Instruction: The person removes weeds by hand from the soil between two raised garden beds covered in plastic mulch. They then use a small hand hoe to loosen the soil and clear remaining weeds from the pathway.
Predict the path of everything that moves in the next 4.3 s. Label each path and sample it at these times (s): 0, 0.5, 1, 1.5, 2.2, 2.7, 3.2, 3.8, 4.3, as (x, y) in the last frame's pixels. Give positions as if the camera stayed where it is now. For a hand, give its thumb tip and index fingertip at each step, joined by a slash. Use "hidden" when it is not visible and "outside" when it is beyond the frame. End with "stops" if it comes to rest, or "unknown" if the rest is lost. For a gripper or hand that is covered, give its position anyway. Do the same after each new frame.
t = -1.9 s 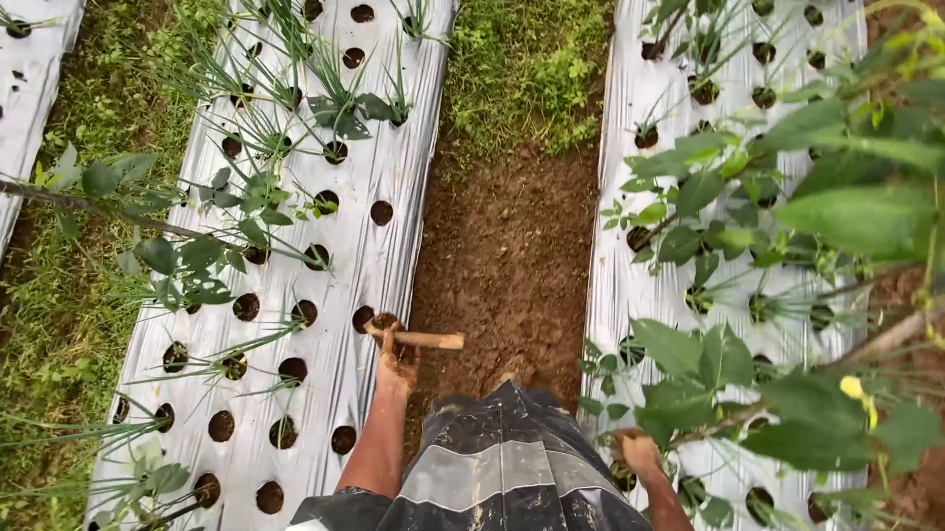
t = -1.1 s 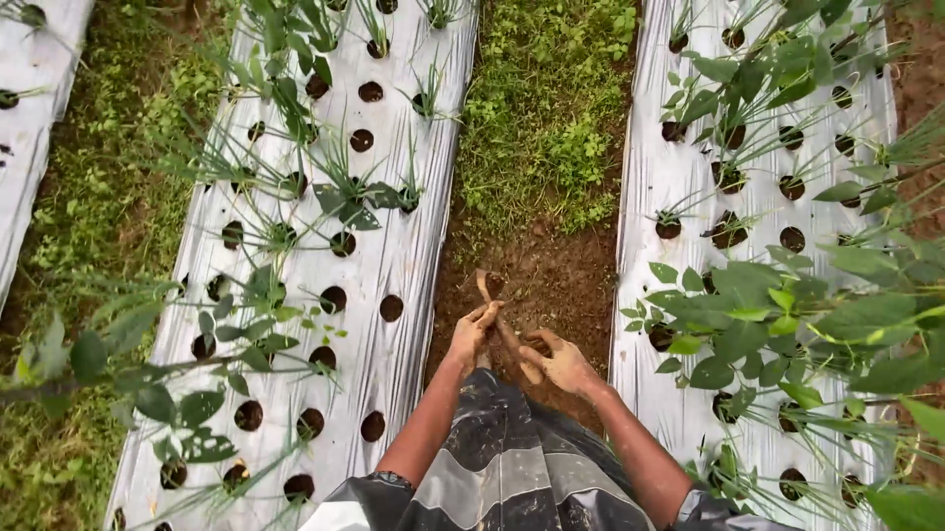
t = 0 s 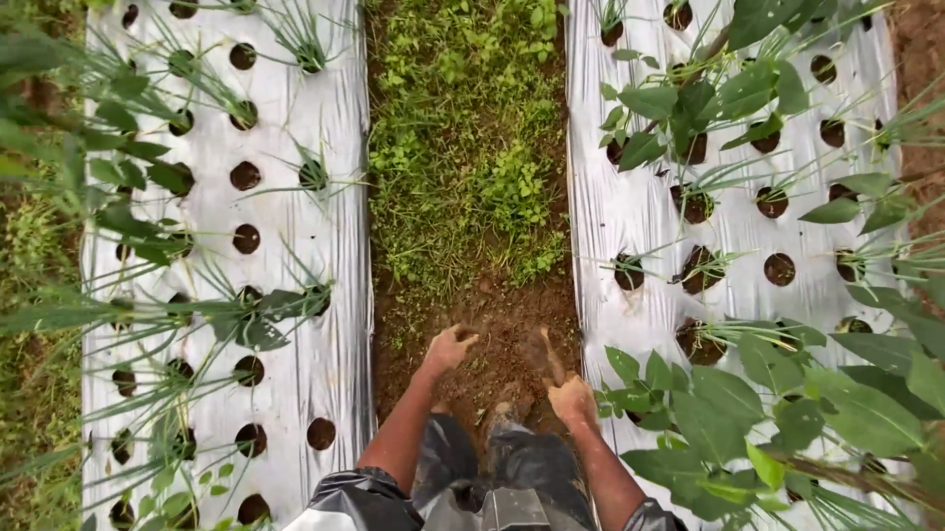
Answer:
small hand hoe with wooden handle: (549, 361) (543, 334) (542, 323) (547, 331) stops
bunch of grassy weeds: hidden (511, 262) (511, 262) (511, 262) (511, 262) (511, 262) (511, 262) (511, 241) (525, 255)
left hand: (482, 338)/(477, 337) (490, 290)/(482, 289) (498, 242)/(496, 237) (505, 263)/(509, 258) (509, 259)/(503, 250) (511, 263)/(505, 261) (508, 262)/(504, 263) (500, 265)/(503, 262) (514, 272)/(517, 269)
right hand: (548, 381)/(564, 386) (546, 345)/(555, 346) (523, 314)/(546, 315) (544, 323)/(555, 329) (503, 292)/(510, 298) (496, 293)/(504, 298) (502, 288)/(507, 290) (510, 268)/(505, 259) (520, 266)/(512, 278)

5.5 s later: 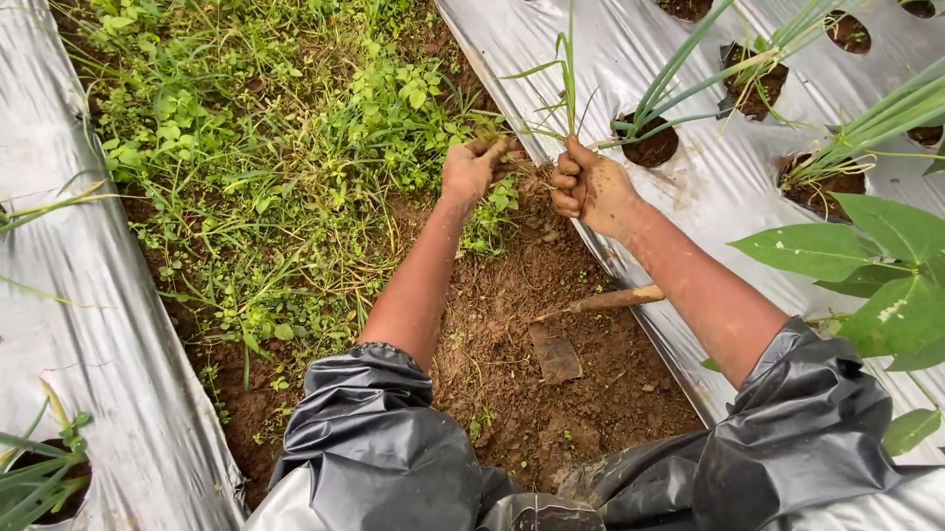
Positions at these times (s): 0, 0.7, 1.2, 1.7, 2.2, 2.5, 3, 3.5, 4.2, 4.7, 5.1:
bunch of grassy weeds: (570, 136) (576, 144) (577, 150) (592, 136) (598, 139) (598, 140) (579, 133) (578, 134) (558, 121) (576, 133) (621, 125)
left hand: (509, 139)/(508, 142) (502, 161)/(512, 184) (542, 186)/(539, 185) (530, 155)/(514, 162) (523, 173)/(487, 164) (550, 173)/(522, 174) (575, 175)/(550, 171) (583, 161)/(558, 159) (588, 142)/(545, 157) (594, 159)/(550, 163) (630, 160)/(585, 156)
right hand: (571, 133)/(571, 169) (567, 151)/(600, 173) (565, 159)/(587, 191) (579, 122)/(571, 168) (587, 124)/(585, 172) (586, 122)/(581, 164) (541, 138)/(571, 158) (544, 193)/(542, 165) (569, 185)/(560, 176) (541, 223)/(537, 176) (559, 233)/(537, 189)

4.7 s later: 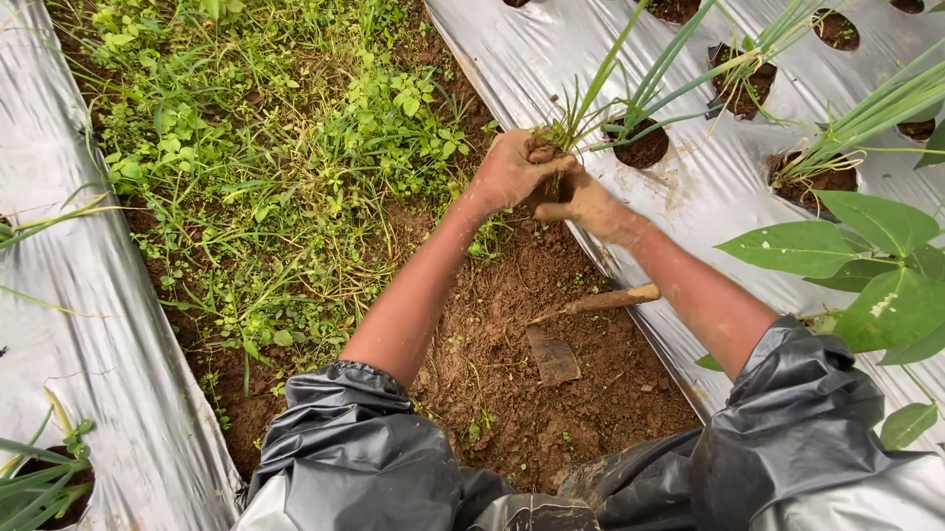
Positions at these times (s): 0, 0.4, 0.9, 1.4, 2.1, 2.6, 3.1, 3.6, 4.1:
bunch of grassy weeds: (564, 136) (606, 126) (548, 100) (551, 107) (516, 97) (509, 92) (367, 78) (404, 151) (460, 189)
left hand: (581, 160)/(537, 165) (614, 160)/(570, 157) (561, 116)/(539, 119) (564, 127)/(563, 118) (537, 100)/(533, 106) (530, 96)/(524, 96) (384, 77)/(379, 96) (426, 161)/(394, 156) (479, 186)/(468, 204)
right hand: (534, 226)/(529, 179) (551, 235)/(528, 192) (523, 179)/(522, 168) (574, 138)/(523, 147) (540, 152)/(524, 180) (537, 145)/(518, 174) (555, 248)/(524, 214) (529, 259)/(534, 253) (516, 205)/(506, 157)

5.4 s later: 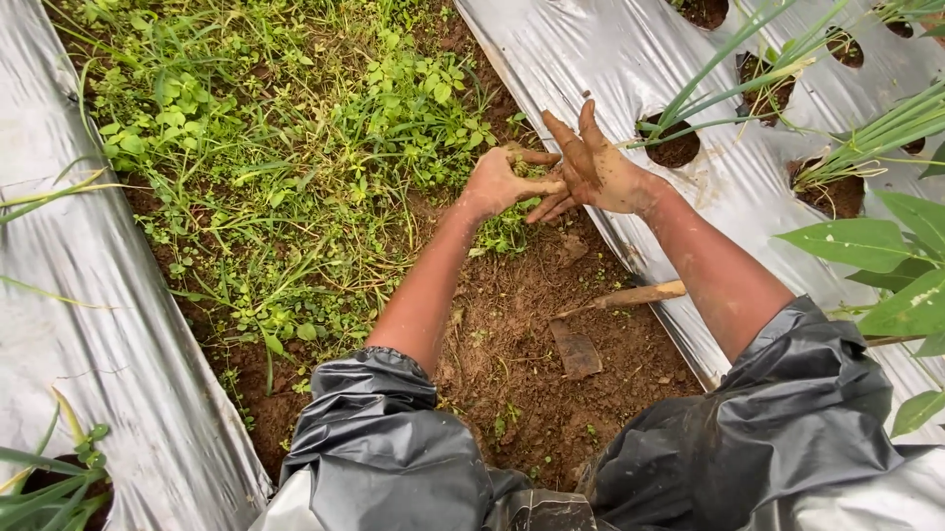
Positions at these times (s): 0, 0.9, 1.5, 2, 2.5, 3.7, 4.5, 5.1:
bunch of grassy weeds: (517, 159) (445, 205) (406, 206) (468, 303) (492, 344) (491, 338) (505, 324) (498, 333)
left hand: (558, 180)/(548, 160) (463, 231)/(453, 210) (411, 212)/(404, 218) (461, 252)/(455, 262) (474, 297)/(479, 307) (471, 287)/(478, 300) (463, 282)/(487, 292) (462, 288)/(474, 294)
right hand: (599, 98)/(537, 111) (503, 211)/(529, 211) (499, 189)/(510, 176) (505, 218)/(496, 205) (486, 268)/(472, 245) (439, 235)/(442, 237) (478, 279)/(481, 273) (489, 202)/(484, 200)

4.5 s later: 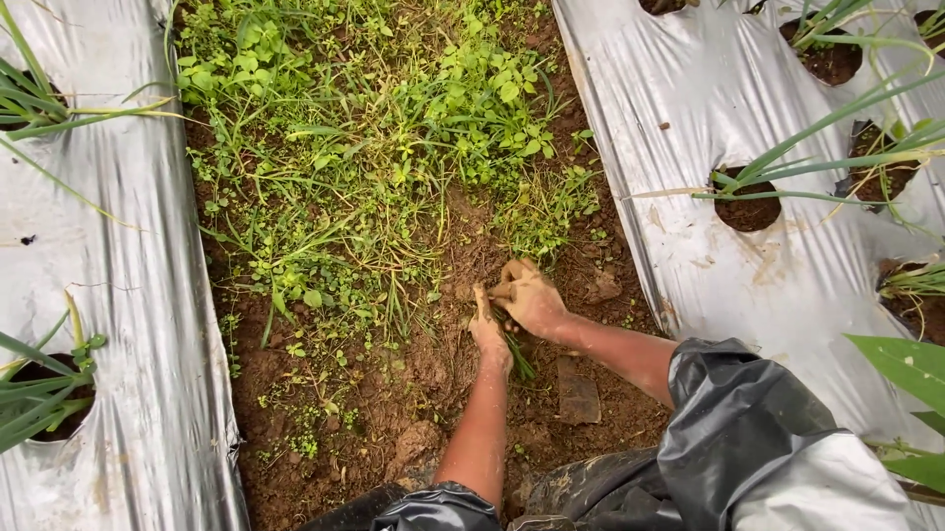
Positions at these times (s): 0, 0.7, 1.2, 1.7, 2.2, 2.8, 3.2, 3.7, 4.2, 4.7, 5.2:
bunch of grassy weeds: (511, 345) (503, 350) (504, 351) (506, 355) (506, 352) (505, 347) (507, 352) (506, 353) (506, 326) (492, 291) (485, 267)
left hand: (480, 291)/(502, 307) (479, 295)/(491, 304) (481, 292)/(493, 300) (480, 300)/(493, 308) (481, 296)/(494, 304) (480, 291)/(494, 300) (481, 291)/(495, 301) (483, 291)/(496, 300) (487, 283)/(496, 296) (498, 278)/(488, 281) (493, 257)/(483, 257)
right hand: (492, 294)/(498, 288) (529, 216)/(524, 213) (533, 231)/(543, 226) (552, 252)/(548, 250) (556, 221)/(553, 219) (543, 208)/(547, 198) (547, 235)/(549, 240) (535, 254)/(545, 262) (514, 335)/(529, 345) (493, 248)/(491, 265) (508, 232)/(502, 231)

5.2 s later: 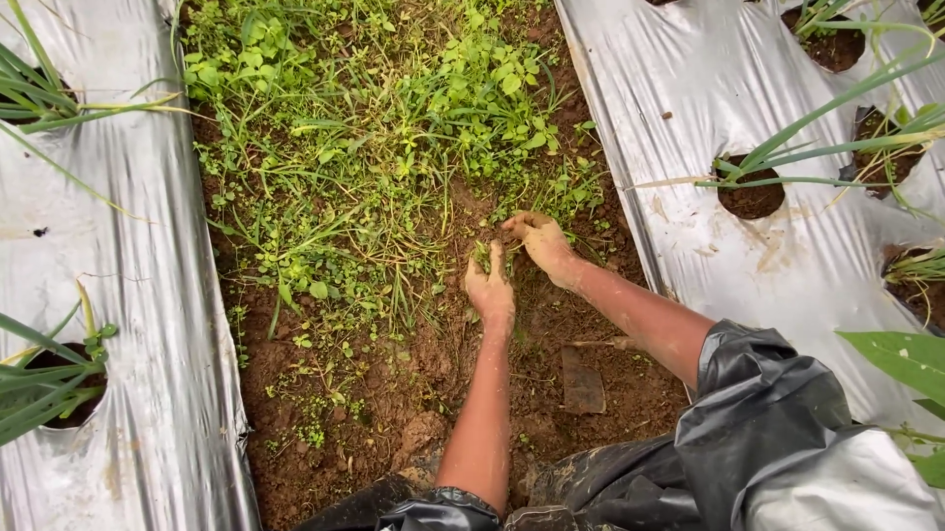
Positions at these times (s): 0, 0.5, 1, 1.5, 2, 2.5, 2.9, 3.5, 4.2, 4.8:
bunch of grassy weeds: (489, 263) (491, 278) (439, 264) (516, 277) (533, 270) (499, 280) (466, 300) (459, 293) (472, 292) (473, 309)
left hand: (497, 252)/(487, 252) (460, 227)/(461, 240) (434, 234)/(442, 248) (539, 278)/(530, 284) (547, 270)/(546, 286) (512, 273)/(513, 277) (479, 278)/(468, 301) (485, 282)/(450, 297) (493, 302)/(479, 295) (496, 304)/(465, 311)
right hand: (512, 228)/(506, 227) (511, 288)/(488, 259) (501, 261)/(501, 257) (514, 255)/(529, 257) (532, 249)/(549, 256) (549, 214)/(568, 236) (580, 268)/(584, 262) (548, 224)/(542, 218) (548, 218)/(520, 220) (525, 201)/(527, 212)

